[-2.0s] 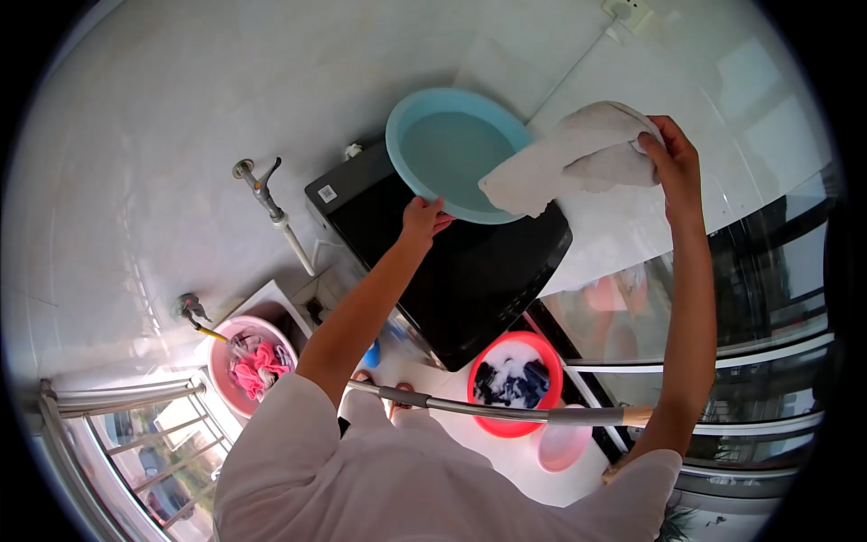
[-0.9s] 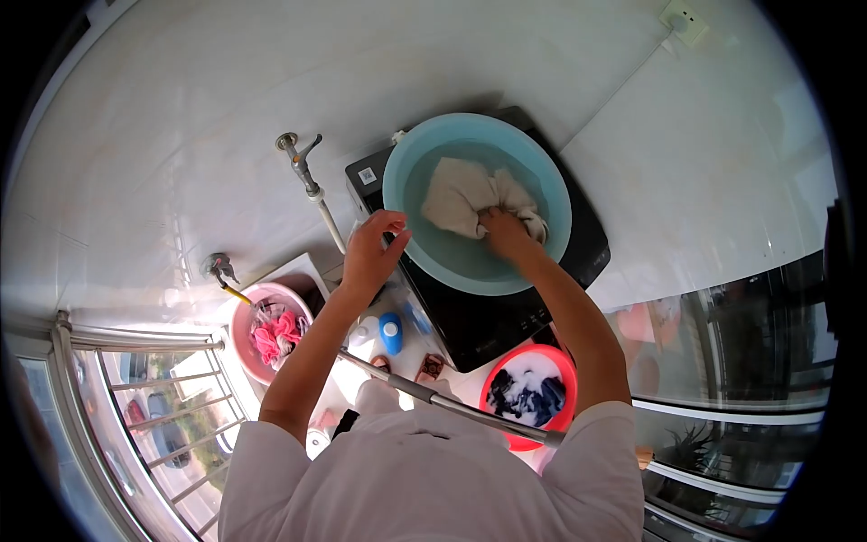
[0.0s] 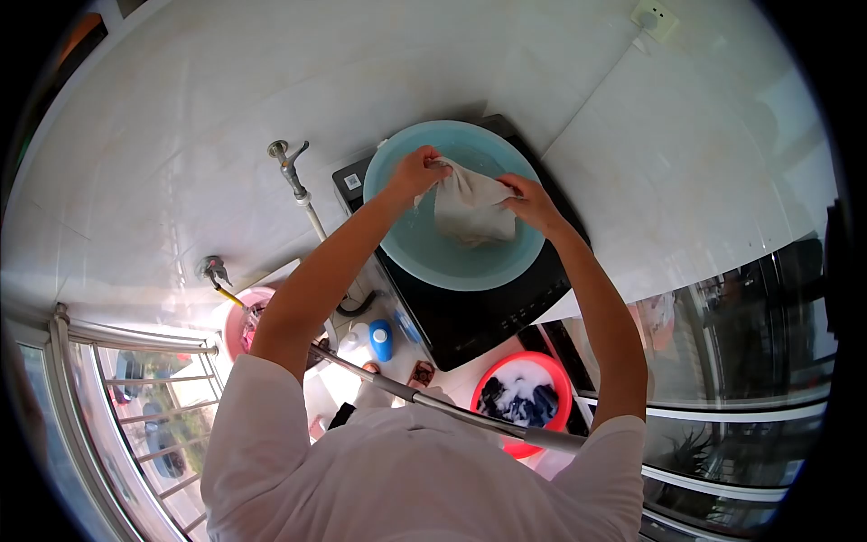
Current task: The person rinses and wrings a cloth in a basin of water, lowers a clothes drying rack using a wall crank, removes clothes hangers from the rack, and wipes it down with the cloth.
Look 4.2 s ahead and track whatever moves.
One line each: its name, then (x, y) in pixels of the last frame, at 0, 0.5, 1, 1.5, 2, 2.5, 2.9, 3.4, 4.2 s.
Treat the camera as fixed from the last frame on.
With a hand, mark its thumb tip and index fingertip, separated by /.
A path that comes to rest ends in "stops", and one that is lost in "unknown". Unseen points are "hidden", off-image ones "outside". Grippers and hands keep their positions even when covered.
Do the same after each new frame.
off-white cloth: (471, 206) (495, 133) (463, 212) (483, 163) (502, 186) (484, 207) (477, 183) (471, 199) (478, 184)
left hand: (451, 171)/(443, 166) (457, 50)/(455, 48) (420, 186)/(411, 177) (480, 216)/(501, 233) (473, 173)/(492, 177) (488, 195)/(494, 194) (479, 203)/(466, 176) (467, 181)/(488, 184) (473, 182)/(496, 182)
right hand: (500, 202)/(494, 181) (492, 159)/(485, 147) (483, 213)/(467, 182) (510, 119)/(509, 112) (543, 145)/(532, 145) (477, 161)/(474, 161) (476, 149)/(475, 153) (468, 156)/(462, 150) (518, 141)/(470, 122)

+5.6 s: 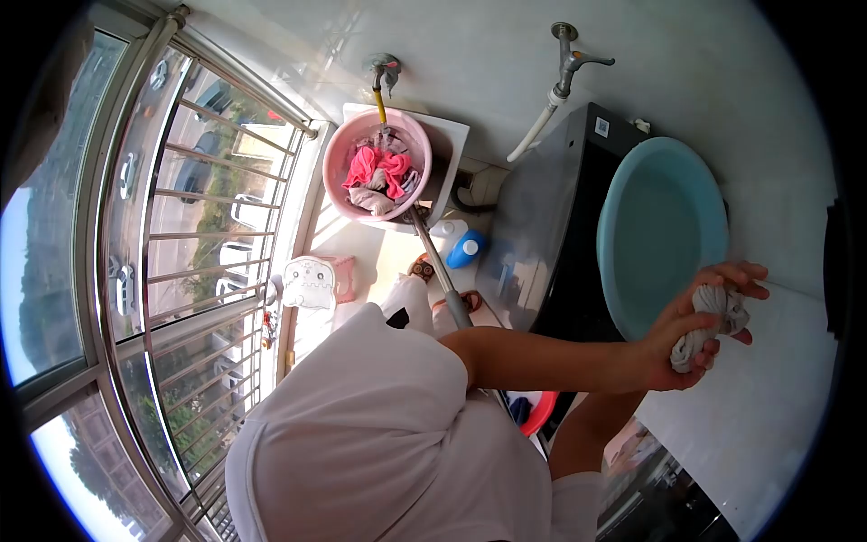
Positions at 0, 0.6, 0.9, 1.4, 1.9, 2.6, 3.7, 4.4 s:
off-white cloth: (710, 322) (684, 310) (687, 272) (702, 271) (678, 272) (487, 206) outside outside
left hand: (724, 330)/(730, 327) (681, 335)/(677, 331) (689, 298)/(674, 295) (684, 288)/(690, 256) (420, 71)/(411, 43) (383, 84)/(382, 60) outside outside
right hand: (733, 345)/(754, 306) (702, 258)/(690, 251) (699, 241)/(692, 239) (727, 239)/(718, 234) (746, 274)/(746, 257) (539, 198)/(536, 193) outside outside

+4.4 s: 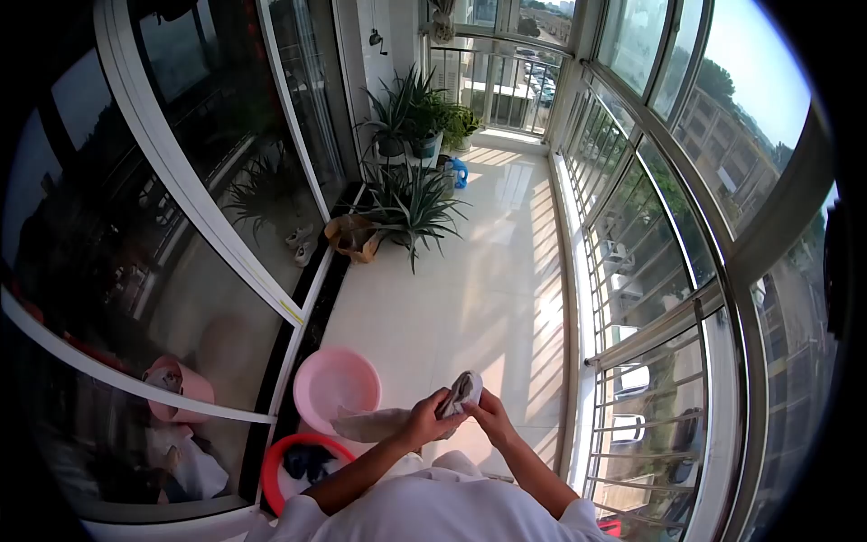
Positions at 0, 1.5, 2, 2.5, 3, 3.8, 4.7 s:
off-white cloth: (440, 404) (544, 105) (491, 66) (472, 54) (458, 51) (459, 50) (499, 78)
metal crank handle: (381, 47) (381, 47) (381, 47) (381, 47) (381, 47) hidden (364, 33)
left hand: (462, 413)/(457, 402) (522, 95)/(525, 100) (488, 76)/(488, 81) (466, 52)/(468, 54) (456, 53)/(454, 50) (456, 52)/(455, 50) (493, 79)/(493, 81)
right hand: (468, 400)/(462, 391) (564, 108)/(562, 110) (527, 66)/(525, 65) (481, 42)/(474, 48) (395, 49)/(393, 55) (378, 35)/(378, 36) (367, 31)/(370, 33)

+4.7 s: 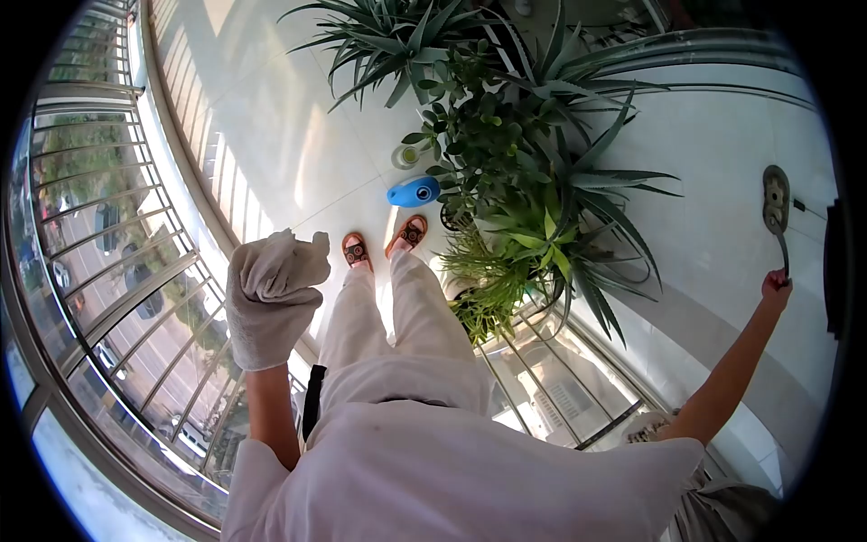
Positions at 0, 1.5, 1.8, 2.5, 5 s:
off-white cloth: (274, 295) (325, 477) (274, 375) (328, 380) hidden
metal crank handle: (784, 257) hidden hidden (751, 157) hidden
left hand: (312, 286)/(285, 246) (435, 440)/(372, 454) (313, 350)/(282, 339) (411, 339)/(357, 367) unknown
right hand: (787, 264)/(782, 265) (733, 168)/(723, 163) (785, 214)/(786, 216) (765, 153)/(755, 150) unknown

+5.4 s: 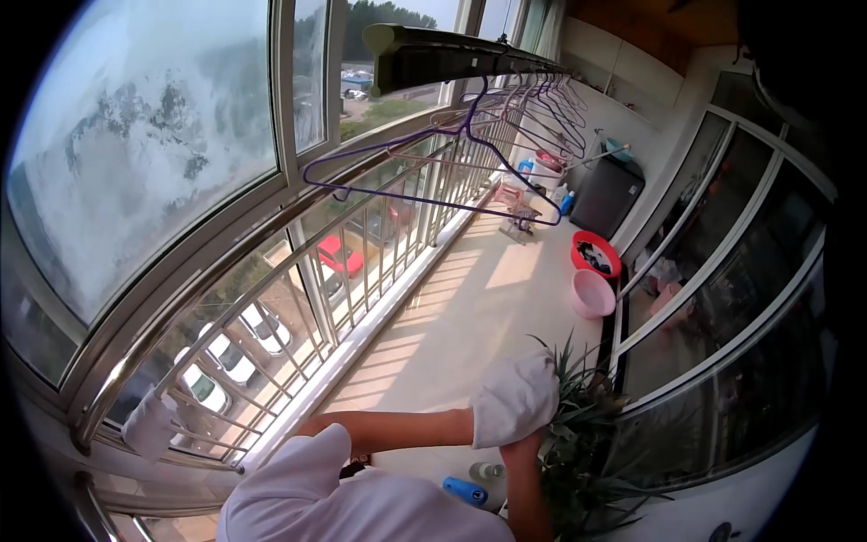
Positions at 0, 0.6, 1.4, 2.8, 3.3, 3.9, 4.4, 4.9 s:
off-white cloth: (516, 397) (536, 309) (390, 335) (588, 442) (571, 439) (548, 435) (556, 442) (569, 464)
metal crank handle: hidden outside outside hidden (718, 537) (732, 481) (720, 477) hidden
drying rack rail with hangers: (474, 57) (474, 57) (474, 57) (775, 253) (740, 240) (713, 232) stops
left hand: (526, 397)/(532, 375) (317, 246)/(329, 217) (376, 336)/(383, 315) (591, 433)/(591, 422) unknown
right hand: (541, 404)/(524, 385) (592, 315)/(603, 287) (619, 432)/(617, 423) unknown

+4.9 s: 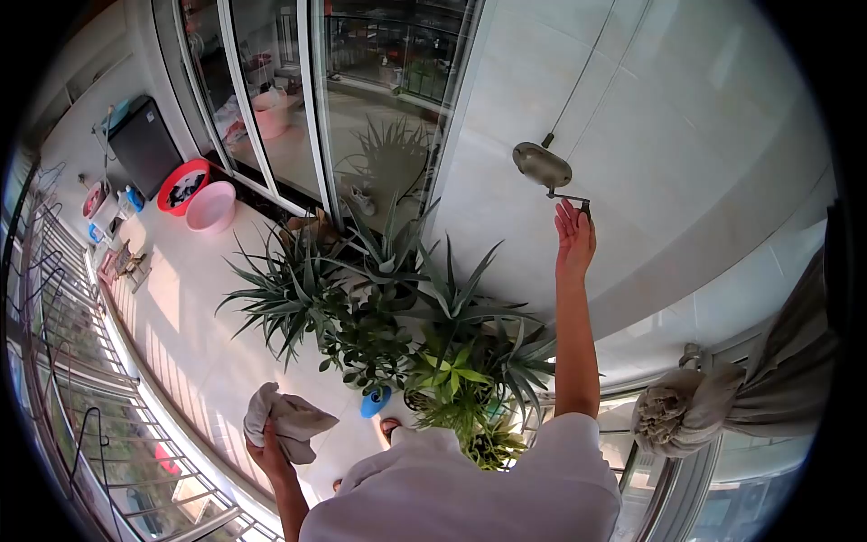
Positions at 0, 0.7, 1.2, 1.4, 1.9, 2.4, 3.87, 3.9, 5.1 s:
off-white cloth: (286, 420) (290, 417) (296, 417) (297, 418) (302, 415) (306, 413) (304, 414) (303, 414) (279, 443)
metal crank handle: (570, 199) (574, 196) (572, 186) (568, 181) (579, 180) (574, 183) (577, 165) (573, 162) (567, 163)
right hand: (585, 215)/(577, 209) (601, 203)/(587, 203) (589, 190)/(577, 193) (593, 182)/(579, 184) (605, 184)/(591, 188) (607, 197)/(590, 191) (603, 169)/(581, 167) (599, 162)/(578, 162) (583, 151)/(576, 151)

